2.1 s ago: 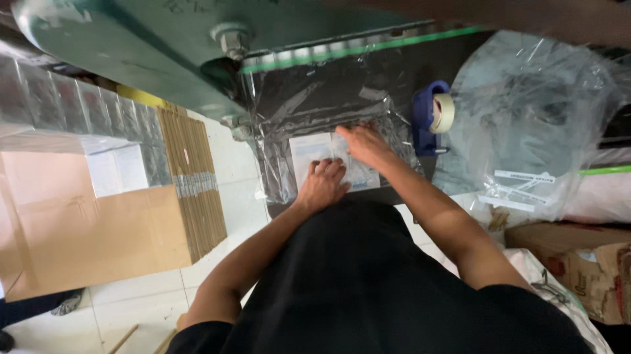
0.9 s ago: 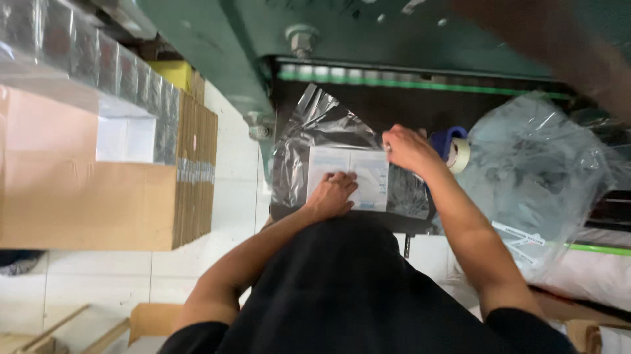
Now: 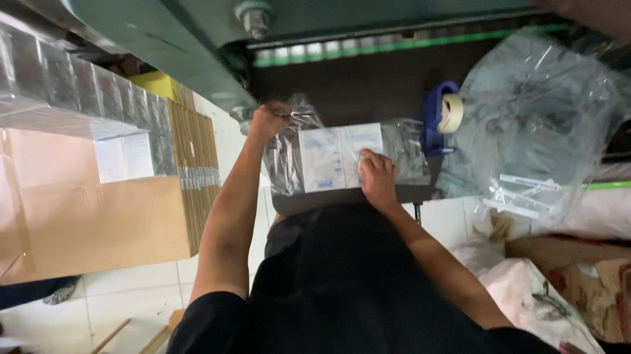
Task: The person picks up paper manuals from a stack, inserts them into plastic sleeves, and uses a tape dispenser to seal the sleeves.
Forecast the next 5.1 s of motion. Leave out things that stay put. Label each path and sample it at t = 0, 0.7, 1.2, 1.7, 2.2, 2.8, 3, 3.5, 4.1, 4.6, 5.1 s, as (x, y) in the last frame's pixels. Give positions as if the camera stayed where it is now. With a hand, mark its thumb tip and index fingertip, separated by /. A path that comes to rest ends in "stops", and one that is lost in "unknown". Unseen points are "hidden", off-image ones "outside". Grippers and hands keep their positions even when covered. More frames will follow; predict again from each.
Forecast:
left hand: (291, 118)/(286, 105) (263, 120)/(263, 119) (306, 151)/(299, 144) (338, 178)/(341, 159) (344, 170)/(349, 168) (341, 180)/(352, 167) (340, 192)/(350, 174) (343, 196)/(350, 176) (346, 198)/(351, 176) (347, 198)/(360, 175) (339, 189)/(339, 171)
right hand: (360, 167)/(366, 170) (358, 167)/(364, 170) (358, 170)/(364, 166) (358, 167)/(362, 165) (402, 198)/(400, 190) (378, 186)/(369, 171) (459, 140)/(461, 146) (440, 160)/(445, 154) (363, 174)/(379, 147) (428, 166)/(445, 157) (440, 159)/(448, 149)

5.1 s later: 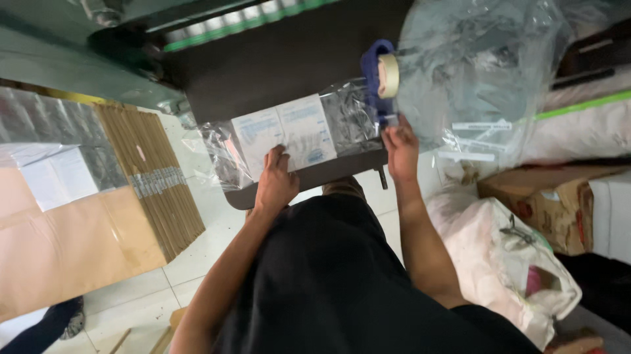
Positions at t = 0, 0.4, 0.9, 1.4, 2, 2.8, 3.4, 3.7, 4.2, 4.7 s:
stack of white paper manuals: (284, 137) (284, 140) (280, 135) (292, 139) (276, 165) stops
clear plastic sleeve: (287, 137) (286, 140) (282, 135) (295, 137) (270, 155) (275, 158) (279, 162) stops
left hand: (293, 175)/(288, 156) (274, 181)/(274, 160) (269, 183)/(271, 162) (287, 112)/(279, 102) (247, 176)/(251, 173) (229, 110)/(236, 126) (216, 94)/(213, 100) (208, 89)/(212, 100) (272, 109)/(262, 131) (247, 95)/(265, 99)
right hand: (391, 123)/(398, 111) (383, 136)/(387, 138) (284, 166)/(287, 130) (298, 186)/(305, 173) (292, 162)/(308, 153) (235, 146)/(255, 128) (246, 145)/(253, 131) (241, 144)/(250, 130) (285, 92)/(284, 71) (273, 111)/(272, 111)

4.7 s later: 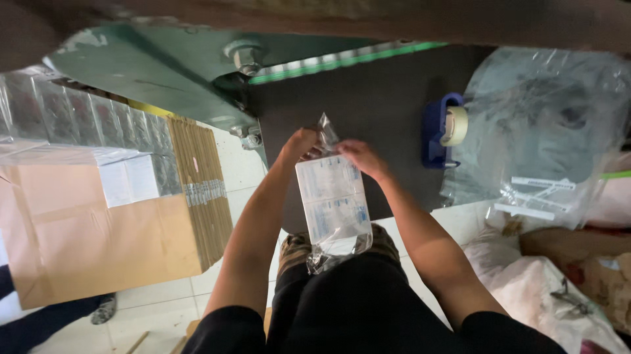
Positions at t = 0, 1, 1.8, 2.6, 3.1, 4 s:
clear plastic sleeve: (332, 197) (335, 206) (332, 207) (332, 201) (331, 207) (329, 210)
left hand: (309, 128)/(324, 133) (324, 164)/(320, 163) (322, 170)/(321, 156) (332, 167)/(320, 158) (325, 171)/(317, 158) (321, 187)/(314, 168)
right hand: (338, 147)/(335, 147) (336, 154)/(334, 146) (329, 179)/(326, 173) (462, 151)/(466, 146) (428, 188)/(430, 189) (357, 191)/(380, 173)

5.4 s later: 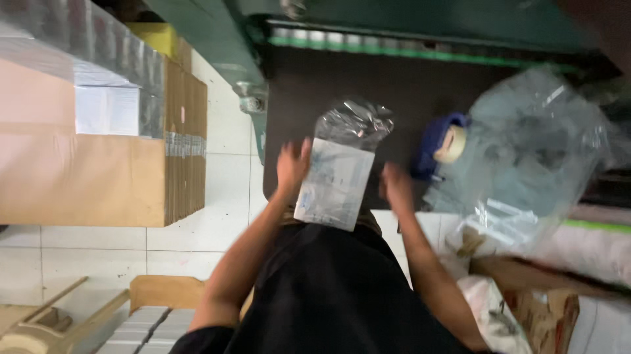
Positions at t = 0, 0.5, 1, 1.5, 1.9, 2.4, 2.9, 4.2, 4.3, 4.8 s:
clear plastic sleeve: (340, 167) (334, 154) (338, 154) (338, 159) (341, 161) (342, 153) (338, 157) (337, 163) stops
left hand: (314, 141)/(298, 146) (318, 94)/(303, 93) (315, 92)/(302, 96) (329, 115)/(314, 137) (350, 129)/(333, 135) (335, 120)/(316, 109) (311, 77)/(304, 80) (346, 98)/(346, 108) (345, 102)/(340, 103) (352, 95)/(348, 104)
right hand: (380, 164)/(380, 167) (377, 99)/(385, 106) (328, 141)/(332, 127) (317, 131)/(331, 125) (366, 98)/(381, 88) (359, 111)/(359, 109) (316, 136)/(326, 127) (354, 126)/(351, 129) (350, 127)/(348, 131) (349, 128)/(342, 130)

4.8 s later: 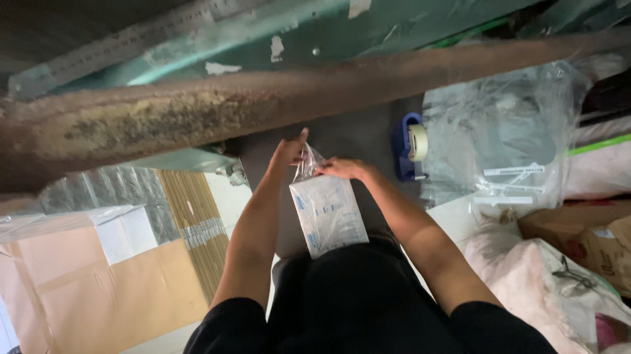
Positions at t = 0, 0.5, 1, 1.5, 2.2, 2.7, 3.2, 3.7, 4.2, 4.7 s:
stack of white paper manuals: (328, 214) (328, 214) (323, 211) (325, 211) (323, 211) (322, 211) (320, 215) (319, 218) (320, 218) (299, 192)
clear plastic sleeve: (326, 205) (328, 214) (323, 211) (325, 211) (323, 211) (322, 211) (320, 215) (319, 218) (320, 218) (299, 192)
left hand: (311, 142)/(312, 150) (321, 179)/(319, 178) (306, 186)/(300, 173) (327, 211)/(317, 186) (334, 222)/(315, 192) (328, 225)/(317, 193) (320, 223)/(316, 198) (330, 241)/(318, 207) (324, 244)/(321, 230) (299, 192)/(291, 176)
right hand: (317, 175)/(314, 178) (321, 171)/(320, 167) (313, 191)/(313, 189) (370, 185)/(373, 180) (416, 198)/(419, 191) (353, 206)/(349, 194) (313, 192)/(328, 164) (365, 239)/(381, 222) (362, 227)/(356, 240) (360, 197)/(336, 196)

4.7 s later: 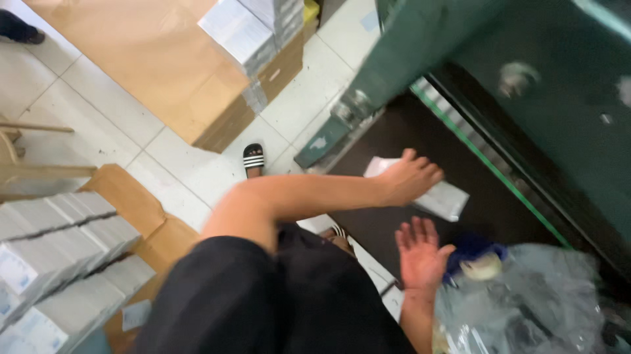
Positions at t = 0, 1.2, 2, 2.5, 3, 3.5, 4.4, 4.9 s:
stack of white paper manuals: (419, 190) (236, 28) (237, 22) (237, 22) (237, 22) (237, 22) hidden hidden
clear plastic sleeve: (419, 190) (236, 28) (237, 22) (237, 22) (237, 22) (237, 22) hidden hidden
clear plastic sleeve: hidden hidden hidden hidden hidden (524, 328) outside outside
left hand: (422, 190)/(436, 177) (218, 23)/(209, 22) (205, 103)/(203, 114) (282, 206)/(278, 201) (322, 299)/(319, 289) (420, 313)/(414, 306) (499, 347)/(515, 325) (478, 336)/(510, 321)
right hand: (449, 248)/(427, 224) (243, 36)/(254, 46) (249, 152)/(266, 149) (276, 264)/(290, 261) (387, 344)/(398, 343) (458, 318)/(462, 319) outside outside

